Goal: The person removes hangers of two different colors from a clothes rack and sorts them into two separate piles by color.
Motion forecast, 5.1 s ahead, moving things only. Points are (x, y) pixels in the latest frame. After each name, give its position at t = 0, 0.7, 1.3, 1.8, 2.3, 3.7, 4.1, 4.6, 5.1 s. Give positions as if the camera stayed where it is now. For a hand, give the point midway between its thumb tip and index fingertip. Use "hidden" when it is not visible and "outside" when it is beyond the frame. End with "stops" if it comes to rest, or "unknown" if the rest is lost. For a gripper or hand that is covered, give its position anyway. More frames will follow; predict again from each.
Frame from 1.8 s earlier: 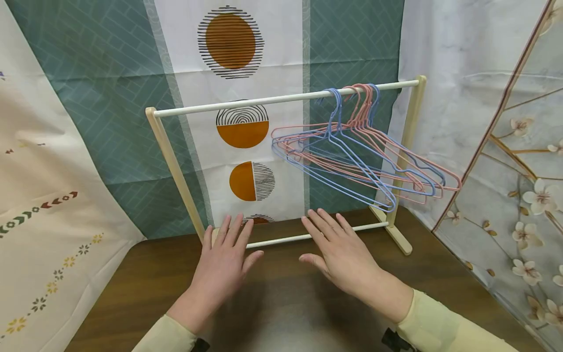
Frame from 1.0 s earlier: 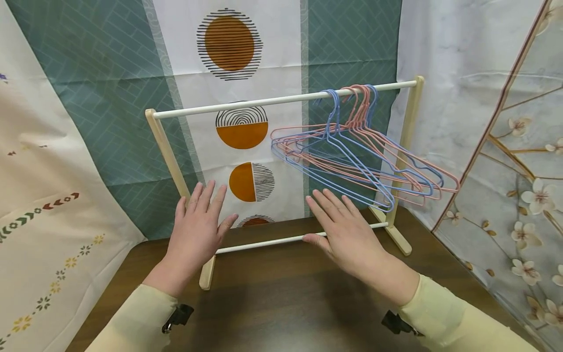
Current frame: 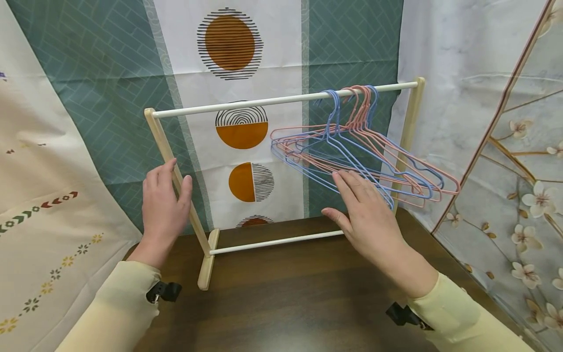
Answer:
blue wire hanger: (333, 167) (333, 167) (333, 167) (333, 167) (329, 166) (321, 167) (318, 168) (306, 173) (290, 207)
left hand: (177, 168) (164, 155) (176, 157) stops
right hand: (326, 194) (348, 181) (359, 180) (357, 181) (357, 185) (360, 184) (362, 181) (360, 187) (345, 218)

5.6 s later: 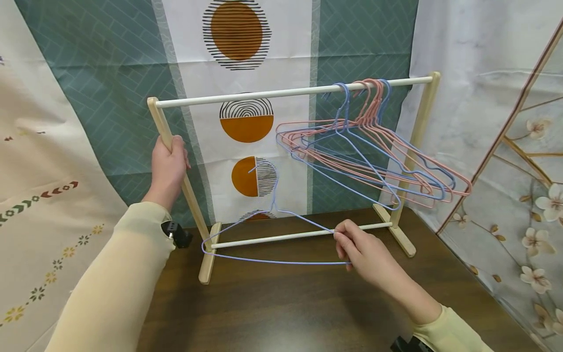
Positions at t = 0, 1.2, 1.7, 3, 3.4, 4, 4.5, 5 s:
blue wire hanger: (275, 237) (242, 301) (238, 308) (231, 312) stops
right hand: (333, 240) (296, 287) (291, 293) (287, 301) (292, 277) (330, 216) (385, 185) (395, 181)

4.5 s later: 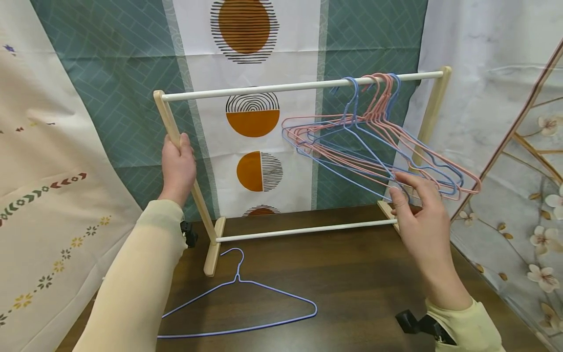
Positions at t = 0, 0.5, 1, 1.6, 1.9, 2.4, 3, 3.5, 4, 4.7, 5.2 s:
blue wire hanger: (354, 157) (354, 157) (349, 159) (344, 160) (333, 161) (324, 150) (288, 197) (262, 241) (241, 283) (238, 297) (238, 301)
right hand: (392, 181) (402, 177) (391, 184) (388, 193) (378, 194) (376, 192) (354, 224) (331, 249) (309, 277) (300, 293) (301, 297)

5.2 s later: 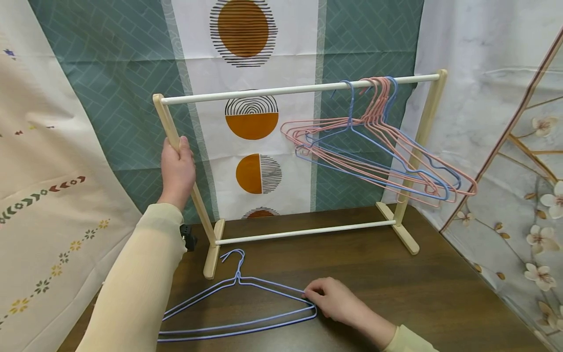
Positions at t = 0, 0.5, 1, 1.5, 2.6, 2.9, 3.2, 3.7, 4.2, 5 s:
blue notched wire hanger: (362, 156) (362, 156) (362, 156) (362, 156) (354, 159) (344, 159) (335, 158) (322, 163) (320, 155) (292, 213)
right hand: (300, 299) (303, 282) (341, 215) (426, 180) (407, 177) (394, 180) (388, 182) (384, 185) (386, 180) (361, 219)

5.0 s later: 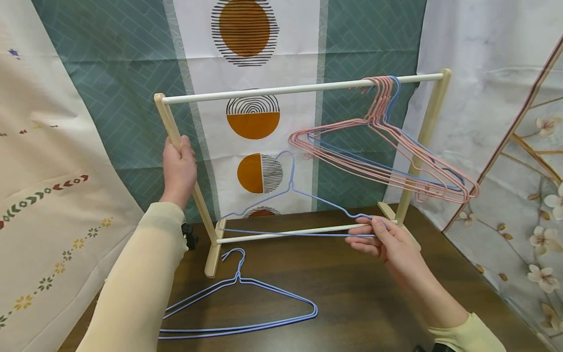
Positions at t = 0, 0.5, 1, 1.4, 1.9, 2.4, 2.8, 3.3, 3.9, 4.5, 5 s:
blue notched wire hanger: (293, 212) (259, 260) (241, 289) (239, 297) (239, 301) stops
right hand: (362, 219) (327, 250) (305, 276) (299, 287) (296, 301) (298, 308) (298, 308) (320, 242) (404, 184) (446, 176) (441, 181)

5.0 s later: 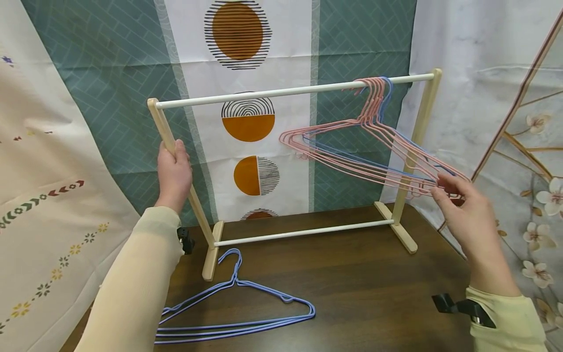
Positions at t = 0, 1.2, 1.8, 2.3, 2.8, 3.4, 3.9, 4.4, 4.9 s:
pink wire hanger with small hooks: (363, 154) (361, 157) (360, 160) (357, 161) (360, 151) (339, 179) (340, 223) (364, 247) (377, 264)
right hand: (434, 180) (432, 188) (438, 190) (436, 186) (435, 181) (429, 199) (432, 230) (455, 249) (466, 270)

